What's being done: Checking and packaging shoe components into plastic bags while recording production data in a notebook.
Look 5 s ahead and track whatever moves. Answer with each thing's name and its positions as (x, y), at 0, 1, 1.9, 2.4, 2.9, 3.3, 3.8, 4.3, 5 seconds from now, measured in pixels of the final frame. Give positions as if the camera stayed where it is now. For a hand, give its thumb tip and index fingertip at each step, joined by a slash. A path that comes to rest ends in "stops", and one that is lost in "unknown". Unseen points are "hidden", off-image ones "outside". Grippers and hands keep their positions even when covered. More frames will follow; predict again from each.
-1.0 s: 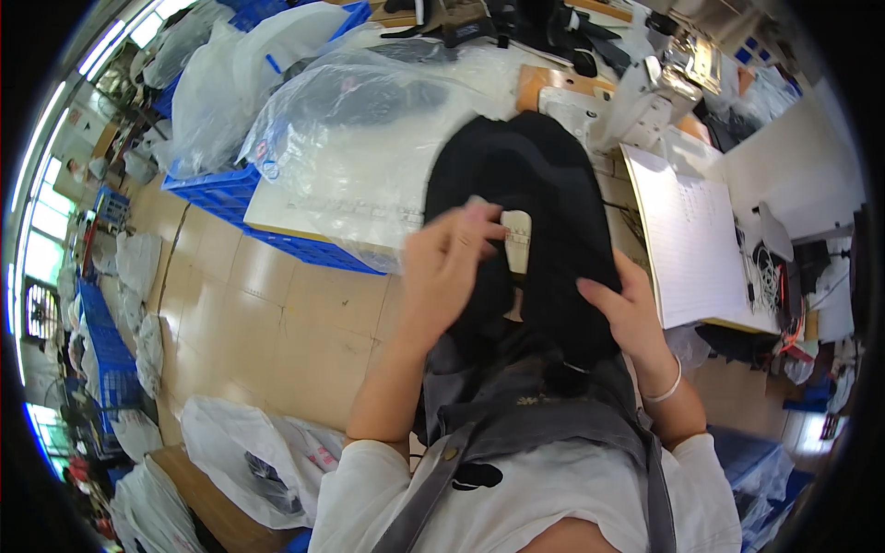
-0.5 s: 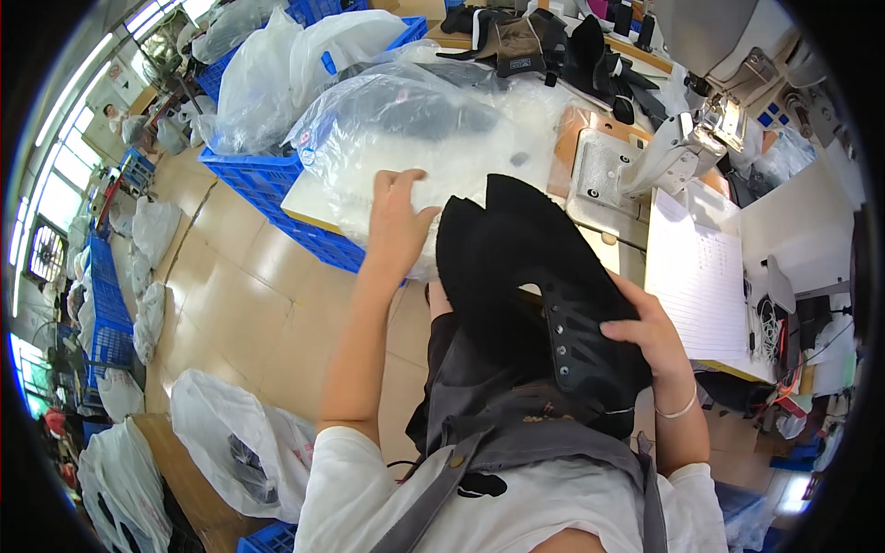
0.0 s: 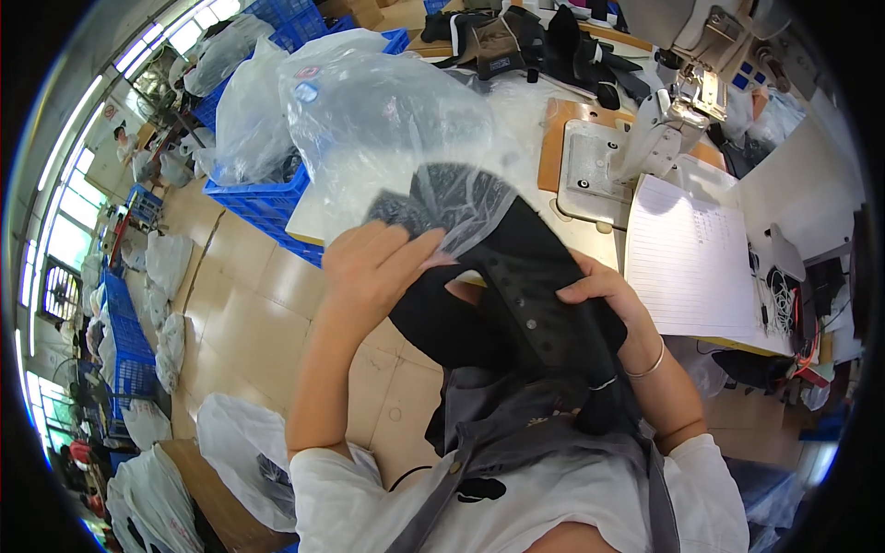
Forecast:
stack of black shoe uppers: (498, 276) (443, 336) (372, 381) (303, 406) (414, 371) (443, 403) (460, 393) (470, 387) (481, 382)
clear plastic bag: (394, 152) (398, 244) (347, 397) (276, 366) (368, 354) (399, 417) (408, 350) (446, 396) (469, 384)
left hand: (432, 252)/(429, 239) (346, 368)/(361, 351) (275, 421)/(284, 428) (158, 373)/(148, 288) (245, 296)/(252, 229) (302, 318)/(353, 315) (502, 330)/(525, 306) (492, 321)/(490, 298) (482, 317)/(483, 289)
right hand: (568, 306)/(526, 256) (505, 310)/(522, 298) (445, 331)/(452, 331) (427, 321)/(409, 292) (537, 313)/(491, 258) (574, 229)/(513, 260) (508, 290)/(501, 260) (520, 317)/(536, 237) (515, 288)/(520, 278)

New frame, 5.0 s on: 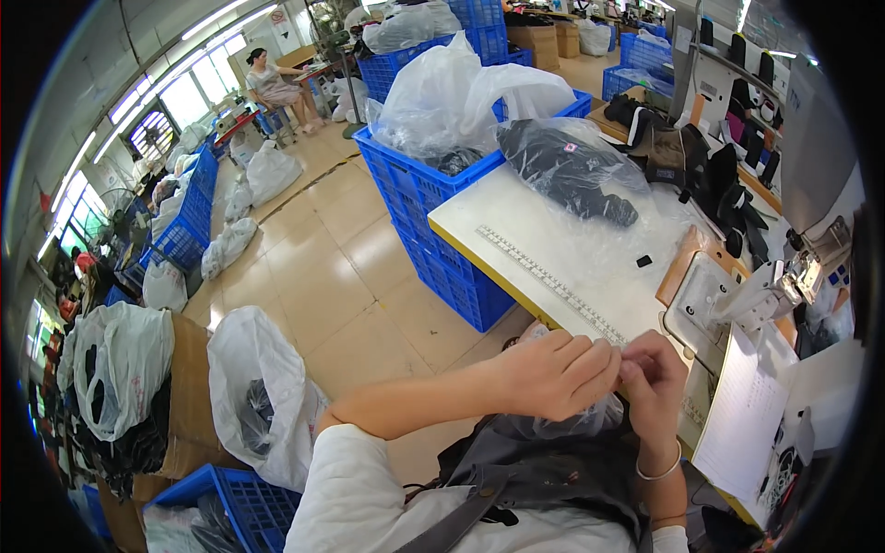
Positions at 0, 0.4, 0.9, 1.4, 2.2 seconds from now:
stack of black shoe uppers: (560, 426) (558, 418) (540, 433) (537, 434) hidden
clear plastic bag: (578, 418) (578, 394) (563, 411) (569, 418) (583, 383)
left hand: (590, 375)/(608, 352) (582, 359)/(587, 340) (585, 384)/(601, 390) (577, 422)/(601, 414) (583, 412)/(581, 383)
right hand: (622, 363)/(630, 358) (592, 394)/(616, 336) (606, 404)/(615, 363) (591, 433)/(603, 400) (605, 393)/(612, 383)

